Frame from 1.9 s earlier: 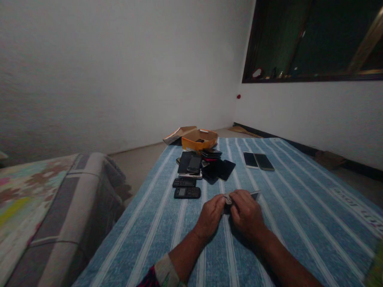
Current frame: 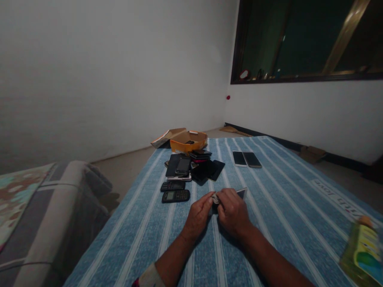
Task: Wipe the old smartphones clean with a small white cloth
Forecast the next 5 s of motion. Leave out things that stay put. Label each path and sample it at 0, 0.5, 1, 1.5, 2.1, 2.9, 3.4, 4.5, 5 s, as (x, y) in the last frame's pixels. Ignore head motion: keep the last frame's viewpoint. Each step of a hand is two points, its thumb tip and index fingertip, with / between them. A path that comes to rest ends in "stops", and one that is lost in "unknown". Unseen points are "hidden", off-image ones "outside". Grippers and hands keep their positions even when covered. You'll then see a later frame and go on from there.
small white cloth: (215, 199) (228, 193) (218, 198) (215, 201) (226, 194) (225, 194) (233, 191) (218, 198) (227, 193)
right hand: (221, 201)/(216, 202) (235, 195)/(229, 195) (226, 201)/(218, 201) (221, 203)/(215, 203) (232, 198)/(225, 197) (232, 198)/(224, 197) (239, 193)/(232, 191) (226, 201)/(218, 199) (233, 196)/(226, 194)

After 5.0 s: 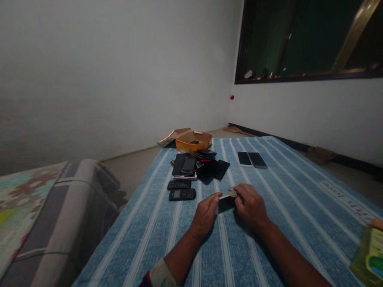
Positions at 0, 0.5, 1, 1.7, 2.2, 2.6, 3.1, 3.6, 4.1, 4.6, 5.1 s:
silver-edged smartphone: (228, 203) (227, 203) (227, 203) (228, 202) (228, 203) (228, 203) (229, 202) (230, 201) (231, 201) (218, 201) (215, 205)
small white cloth: (232, 192) (223, 197) (222, 197) (222, 197) (231, 192) (227, 194) (242, 186) (245, 186) (242, 184) (215, 184) (207, 188)
left hand: (219, 196)/(224, 194) (221, 196)/(228, 194) (221, 197)/(228, 194) (221, 196)/(228, 195) (219, 197)/(224, 194) (219, 196)/(224, 194) (218, 196)/(223, 195) (218, 197)/(224, 198) (217, 197)/(222, 205) (213, 198)/(219, 198) (213, 195)/(217, 196)
right hand: (239, 195)/(231, 193) (230, 200)/(222, 198) (229, 201)/(221, 199) (229, 201)/(222, 200) (238, 195)/(231, 195) (236, 197)/(228, 196) (246, 189)/(240, 185) (245, 186)/(243, 184) (247, 186)/(241, 183) (225, 185)/(215, 184) (217, 190)/(206, 188)

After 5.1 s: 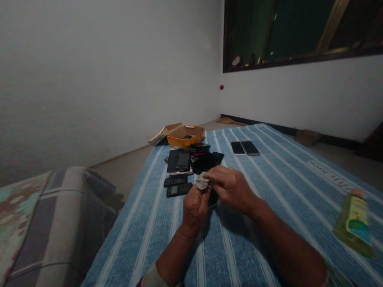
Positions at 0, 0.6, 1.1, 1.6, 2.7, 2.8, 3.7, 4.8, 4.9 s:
silver-edged smartphone: (211, 196) (213, 192) (221, 186) (226, 185) stops
small white cloth: (202, 182) (213, 174) (220, 169) (220, 169) (215, 168) (216, 167) (231, 165) (238, 188) (239, 188)
left hand: (208, 188)/(212, 188) (209, 187)/(213, 182) (217, 181)/(219, 176) (220, 174)/(223, 174) (220, 170)/(219, 182) (220, 170)/(221, 180) (221, 169)/(224, 170) (221, 173)/(226, 174) (220, 173)/(226, 174)
right hand: (212, 182)/(200, 182) (221, 177)/(212, 175) (226, 172)/(221, 172) (228, 171)/(223, 173) (224, 171)/(216, 172) (224, 172)/(218, 173) (230, 164)/(228, 163) (233, 182)/(229, 178) (233, 183)/(228, 178)

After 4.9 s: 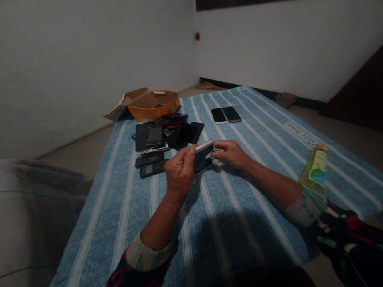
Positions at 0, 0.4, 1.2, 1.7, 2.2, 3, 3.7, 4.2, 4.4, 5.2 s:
silver-edged smartphone: (201, 159) (202, 154) (206, 164) (205, 166) (208, 163) stops
small white cloth: (217, 160) (219, 156) (207, 158) (205, 159) (201, 161) (201, 160) (202, 156) (220, 147) stops
left hand: (193, 148)/(201, 148) (193, 149)/(200, 148) (201, 156)/(206, 157) (200, 159)/(206, 163) (199, 158)/(203, 169) (198, 157)/(201, 168) (197, 158)/(200, 168) (197, 158)/(199, 170) (197, 159)/(199, 171) (193, 161)/(196, 173)
right hand: (210, 156)/(205, 152) (212, 150)/(207, 148) (216, 159)/(210, 162) (213, 157)/(209, 160) (205, 162)/(202, 165) (209, 160)/(201, 160) (212, 158)/(204, 158) (226, 149)/(221, 152) (226, 148)/(219, 152) (225, 148)/(222, 155)

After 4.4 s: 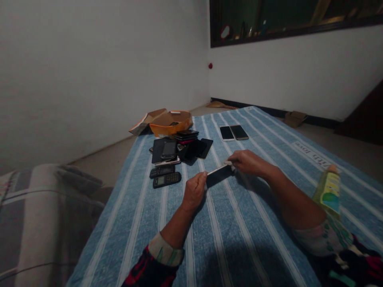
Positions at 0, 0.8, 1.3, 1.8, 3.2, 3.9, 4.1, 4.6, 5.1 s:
silver-edged smartphone: (218, 175) (217, 176) (216, 176) (213, 169) (210, 164) (212, 161) (213, 159) (208, 162) (203, 162)
small white cloth: (229, 163) (228, 165) (231, 165) (228, 160) (217, 156) (228, 155) (228, 150) (216, 147) (202, 150)
left hand: (206, 173)/(207, 185) (203, 175)/(204, 187) (201, 176)/(204, 188) (198, 169)/(202, 177) (198, 161)/(201, 171) (197, 161)/(200, 171) (198, 160)/(203, 169) (196, 161)/(203, 168) (200, 157)/(206, 163)
right hand: (234, 164)/(227, 167) (232, 164)/(230, 170) (234, 164)/(226, 168) (228, 156)/(221, 155) (224, 159)/(214, 153) (227, 152)/(225, 148) (228, 147)/(225, 144) (220, 151)/(212, 145) (211, 157)/(200, 148)

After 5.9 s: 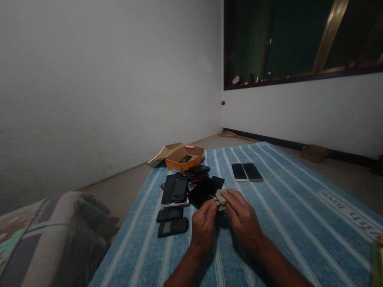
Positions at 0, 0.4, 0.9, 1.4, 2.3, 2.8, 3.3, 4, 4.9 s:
small white cloth: (221, 199) (220, 196) (231, 192) (221, 193) (219, 195) (219, 194) (219, 194) (221, 194) (224, 203)
right hand: (227, 204)/(217, 193) (234, 206)/(220, 192) (242, 197)/(230, 186) (234, 207)/(219, 194) (230, 210)/(217, 197) (230, 209)/(217, 196) (231, 209)/(217, 195) (232, 208)/(219, 194) (230, 202)/(221, 191)

